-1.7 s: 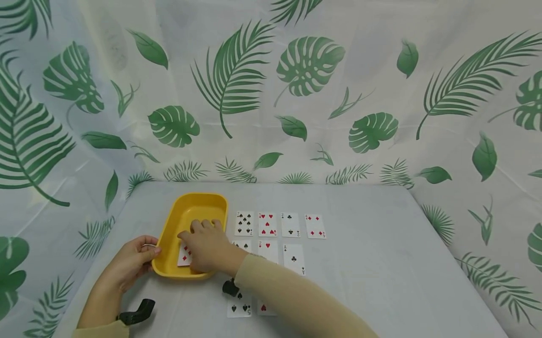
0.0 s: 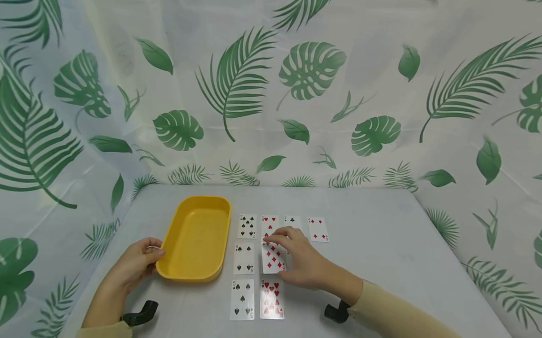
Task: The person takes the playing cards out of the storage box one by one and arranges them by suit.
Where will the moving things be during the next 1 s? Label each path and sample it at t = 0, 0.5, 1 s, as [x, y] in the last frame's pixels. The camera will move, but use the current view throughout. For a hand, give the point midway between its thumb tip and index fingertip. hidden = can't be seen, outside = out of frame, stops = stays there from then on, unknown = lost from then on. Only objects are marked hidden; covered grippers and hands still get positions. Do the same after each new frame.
ten of diamonds playing card: [274, 257] [309, 263] [326, 266]
right hand: [281, 256] [316, 262] [335, 265]

